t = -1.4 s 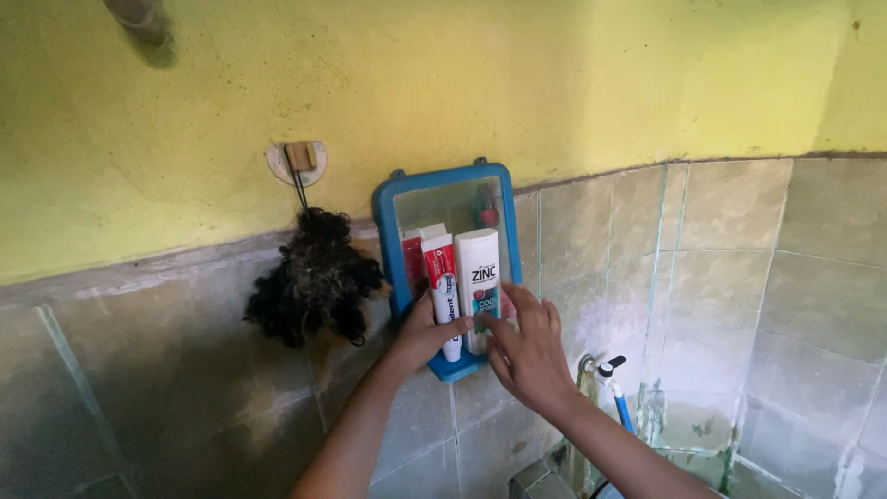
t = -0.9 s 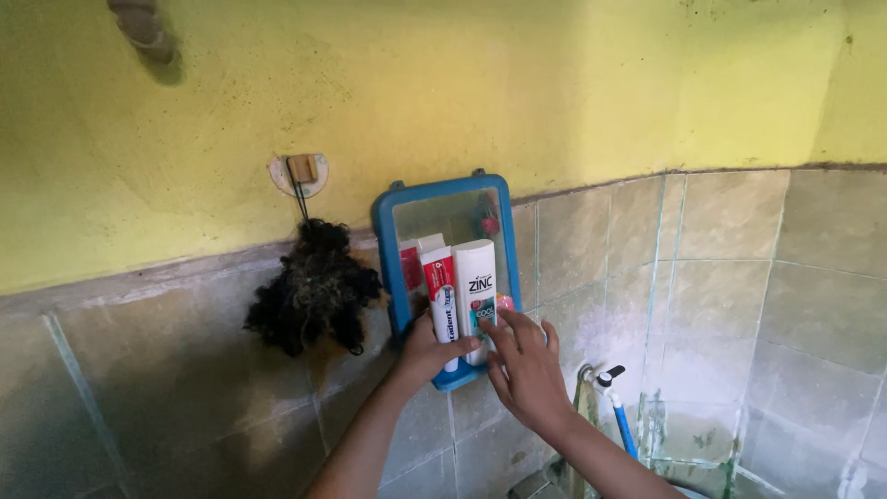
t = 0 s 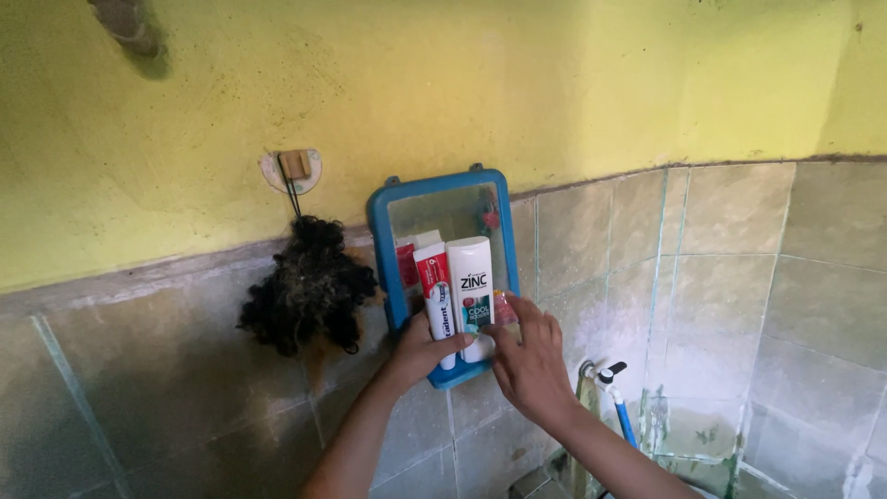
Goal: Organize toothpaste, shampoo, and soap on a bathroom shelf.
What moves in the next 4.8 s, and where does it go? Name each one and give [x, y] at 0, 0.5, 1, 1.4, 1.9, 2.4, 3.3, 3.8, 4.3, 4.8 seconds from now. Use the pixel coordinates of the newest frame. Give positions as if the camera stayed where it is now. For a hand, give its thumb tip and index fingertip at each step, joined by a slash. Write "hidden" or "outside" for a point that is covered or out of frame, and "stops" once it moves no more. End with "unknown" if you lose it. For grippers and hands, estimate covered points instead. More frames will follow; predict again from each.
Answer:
right hand: [502, 352]/[489, 321] [501, 355]/[488, 326] [506, 355]/[496, 328] [499, 301]/[487, 269] [501, 330]/[488, 303] [503, 360]/[487, 329] [506, 375]/[489, 345] [496, 326]/[480, 296] [494, 349]/[476, 317] [493, 368]/[476, 339]

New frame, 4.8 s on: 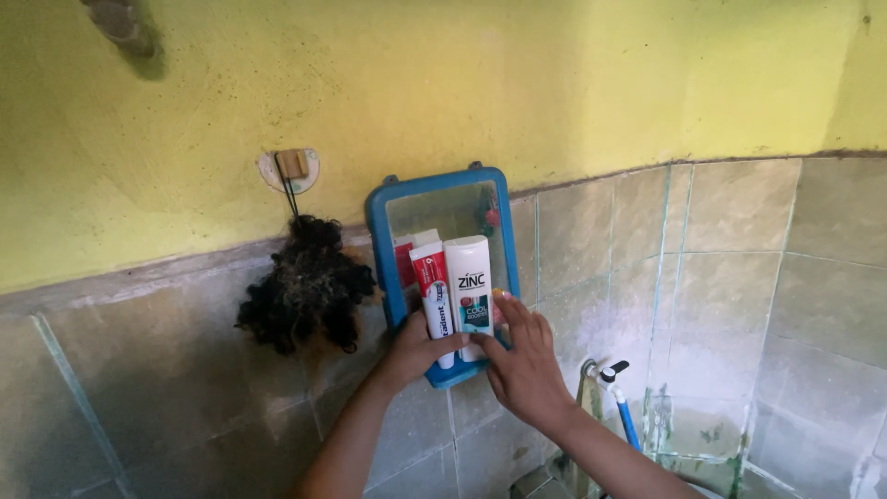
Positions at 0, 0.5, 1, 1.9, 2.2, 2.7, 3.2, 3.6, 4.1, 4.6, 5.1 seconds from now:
red and white toothpaste tube: [435, 301] [435, 301] [436, 302] [437, 305] [438, 304] [437, 308] [437, 311] [438, 312] [436, 312] [441, 322] [441, 322]
left hand: [467, 337]/[463, 310] [467, 339]/[463, 312] [467, 340]/[467, 311] [469, 342]/[468, 316] [470, 342]/[468, 312] [469, 339]/[464, 314] [455, 326]/[443, 293] [451, 335]/[446, 308] [442, 319]/[428, 287] [354, 292]/[391, 265] [340, 306]/[374, 270]
right hand: [495, 363]/[478, 333] [495, 352]/[478, 319] [497, 323]/[478, 294] [494, 324]/[480, 290] [499, 367]/[483, 336] [479, 309]/[507, 269] [471, 325]/[479, 291] [476, 325]/[477, 296] [508, 292]/[501, 278] [551, 243]/[505, 256] [585, 252]/[543, 262]

